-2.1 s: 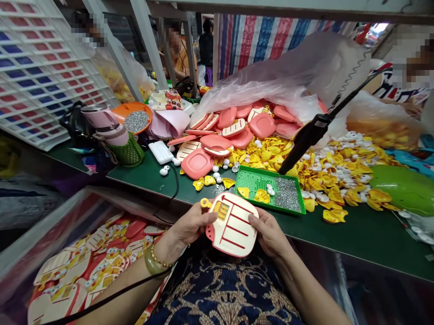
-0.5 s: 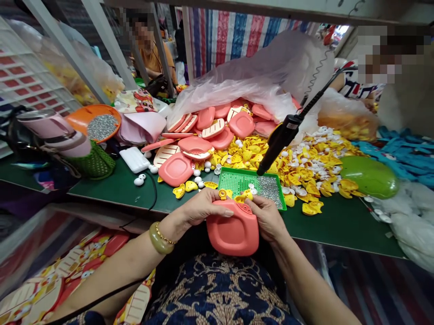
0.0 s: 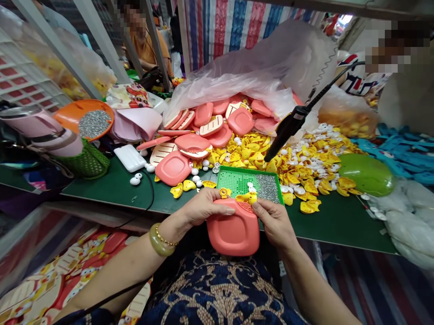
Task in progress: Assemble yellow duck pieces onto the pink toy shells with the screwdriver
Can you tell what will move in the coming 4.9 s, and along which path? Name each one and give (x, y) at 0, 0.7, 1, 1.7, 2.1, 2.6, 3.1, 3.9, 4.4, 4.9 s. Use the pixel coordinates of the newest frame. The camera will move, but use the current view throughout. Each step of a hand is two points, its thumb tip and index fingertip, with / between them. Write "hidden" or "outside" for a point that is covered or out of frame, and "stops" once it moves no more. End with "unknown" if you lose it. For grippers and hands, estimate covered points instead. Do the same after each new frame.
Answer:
pink and cream toy shell: (233, 228) (223, 216) (213, 219) (189, 214) (208, 217) (215, 221) (216, 222) (207, 226) (211, 225) (160, 236)
yellow duck head front piece: (247, 199) (236, 187) (224, 190) (194, 187) (210, 190) hidden hidden hidden hidden hidden
yellow duck head back piece: (227, 191) hidden hidden (225, 195) (219, 188) (224, 195) (225, 197) (221, 202) (221, 206) (167, 208)
white duck eyes piece: (252, 188) (252, 188) (252, 188) (252, 188) (252, 188) (252, 188) (252, 188) (252, 188) (252, 188) (241, 185)
left hand: (237, 213)/(238, 207) (225, 196)/(225, 199) (216, 198)/(217, 201) (190, 197)/(197, 192) (212, 199)/(215, 196) (222, 204)/(224, 200) (226, 207)/(228, 204) (220, 207)/(220, 214) (222, 212)/(224, 214) (167, 211)/(172, 213)
right hand: (252, 204)/(247, 214) (239, 191)/(245, 205) (229, 193)/(230, 207) (223, 198)/(221, 192) (224, 192)/(215, 179) (230, 198)/(221, 186) (232, 200)/(224, 190) (219, 205)/(220, 205) (244, 186)/(247, 183) (278, 169)/(277, 162)

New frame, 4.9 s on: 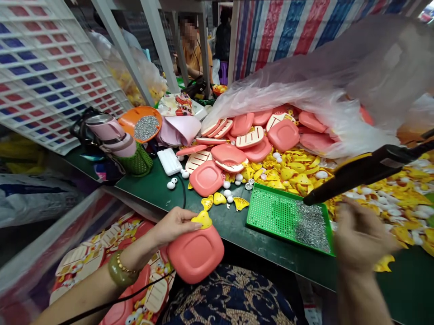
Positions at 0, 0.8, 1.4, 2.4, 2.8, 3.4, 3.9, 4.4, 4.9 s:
pink and cream toy shell: (195, 252) (223, 212) (234, 219) (231, 217) (242, 210) hidden hidden (246, 218) (265, 224)
black electric screwdriver: (358, 172) (358, 172) (358, 172) (358, 172) (358, 172) (358, 172) (358, 172) (361, 144) (354, 178)
yellow duck head back piece: (202, 219) (248, 222) (270, 239) (268, 233) (271, 218) (285, 205) (294, 206) (249, 190) (266, 196)
white duck eyes piece: (284, 210) (257, 204) (273, 230) (268, 224) (275, 210) (293, 198) (296, 201) (254, 183) (269, 189)
left hand: (204, 226)/(207, 227) (238, 229)/(248, 212) (253, 241)/(270, 219) (249, 233)/(266, 213) (257, 217)/(274, 200) (284, 211)/(286, 207) (293, 211)/(296, 208) (254, 196)/(252, 190) (272, 199)/(267, 202)
right hand: (346, 206)/(342, 195) (266, 203)/(265, 203) (275, 226)/(268, 226) (272, 219)/(259, 216) (277, 210)/(264, 204) (294, 209)/(286, 190) (288, 207)/(284, 195) (339, 140)/(349, 144) (321, 182)/(325, 171)

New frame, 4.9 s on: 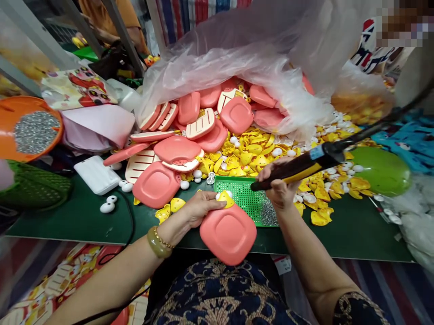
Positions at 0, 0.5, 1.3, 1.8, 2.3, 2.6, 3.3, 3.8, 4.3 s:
black electric screwdriver: (302, 166) (272, 166) (275, 197) (256, 195) (272, 197) (274, 184) (285, 180) (261, 182) (255, 186)
left hand: (231, 204)/(228, 204) (230, 203)/(230, 202) (230, 203)/(218, 206) unknown
right hand: (273, 179)/(276, 163) (260, 178)/(255, 164) (280, 226)/(258, 180) (252, 223)/(237, 180) (266, 220)/(248, 178) (262, 195)/(256, 175) (282, 196)/(267, 167) (260, 202)/(248, 170) (247, 206)/(238, 181)

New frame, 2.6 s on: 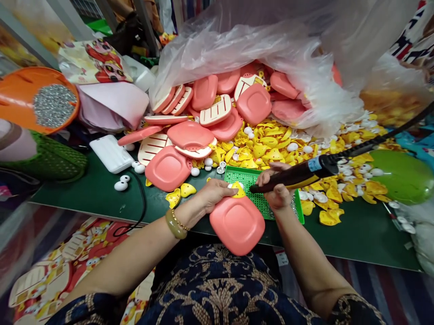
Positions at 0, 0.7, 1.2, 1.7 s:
black electric screwdriver: (297, 174) (327, 168) (297, 168) (289, 172)
right hand: (278, 185)/(271, 165) (308, 186)/(291, 156) (281, 191)/(268, 158) (267, 194)/(256, 169)

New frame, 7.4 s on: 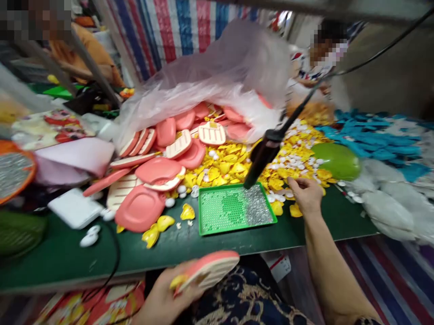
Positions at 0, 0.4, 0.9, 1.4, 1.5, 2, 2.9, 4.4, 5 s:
pink and cream toy shell: (207, 272) (210, 265) outside (199, 282) (201, 280) (213, 285) (214, 294) (172, 305) (198, 281)
yellow duck head front piece: hidden (226, 217) (226, 217) (228, 211) (229, 210) (207, 241) (208, 252) (156, 262) (187, 242)
yellow duck head back piece: (188, 212) (188, 212) (188, 212) (188, 212) (188, 212) (188, 212) (188, 212) (180, 219) (203, 232)
left hand: (202, 284)/(204, 273) (205, 261)/(211, 250) outside/(188, 271) (196, 278)/(194, 276) (199, 276)/(197, 273) (210, 284)/(209, 276) (216, 281)/(217, 267) (159, 285)/(172, 259) (191, 262)/(198, 242)
right hand: (283, 180)/(286, 185) (230, 221)/(232, 212) (186, 294)/(191, 300) (225, 215)/(228, 201) (224, 215)/(227, 203) (218, 244)/(207, 221) (217, 242)/(208, 235) (191, 213)/(186, 210) (219, 219)/(214, 201)

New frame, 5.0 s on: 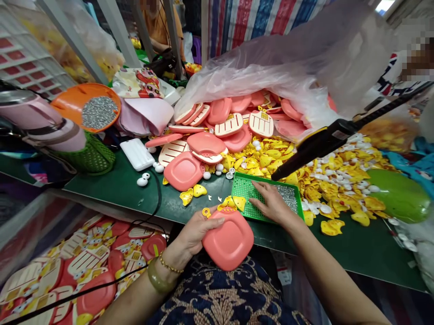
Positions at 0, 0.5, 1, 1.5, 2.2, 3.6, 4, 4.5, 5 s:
pink and cream toy shell: (228, 238) (230, 243) (233, 246) (233, 249) (234, 250) (205, 255) (196, 233) (202, 230) (208, 227)
yellow duck head back piece: (239, 202) (243, 196) (229, 215) (231, 218) (231, 221) (201, 229) (190, 213) (225, 228) (233, 247)
white duck eyes piece: hidden hidden hidden hidden hidden hidden (209, 174) (239, 204) (238, 229)
left hand: (227, 221)/(231, 209) (232, 224)/(234, 213) (238, 228)/(241, 214) (238, 232)/(242, 216) (240, 233)/(244, 219) (211, 234)/(213, 236) (201, 217)/(203, 218) (227, 229)/(228, 202) (228, 239)/(238, 217)
right hand: (247, 200)/(246, 182) (245, 202)/(239, 193) (242, 218)/(228, 207) (243, 222)/(235, 210) (244, 224)/(231, 215) (212, 193)/(207, 193) (209, 177)/(208, 175) (244, 208)/(240, 196) (243, 231)/(234, 223)

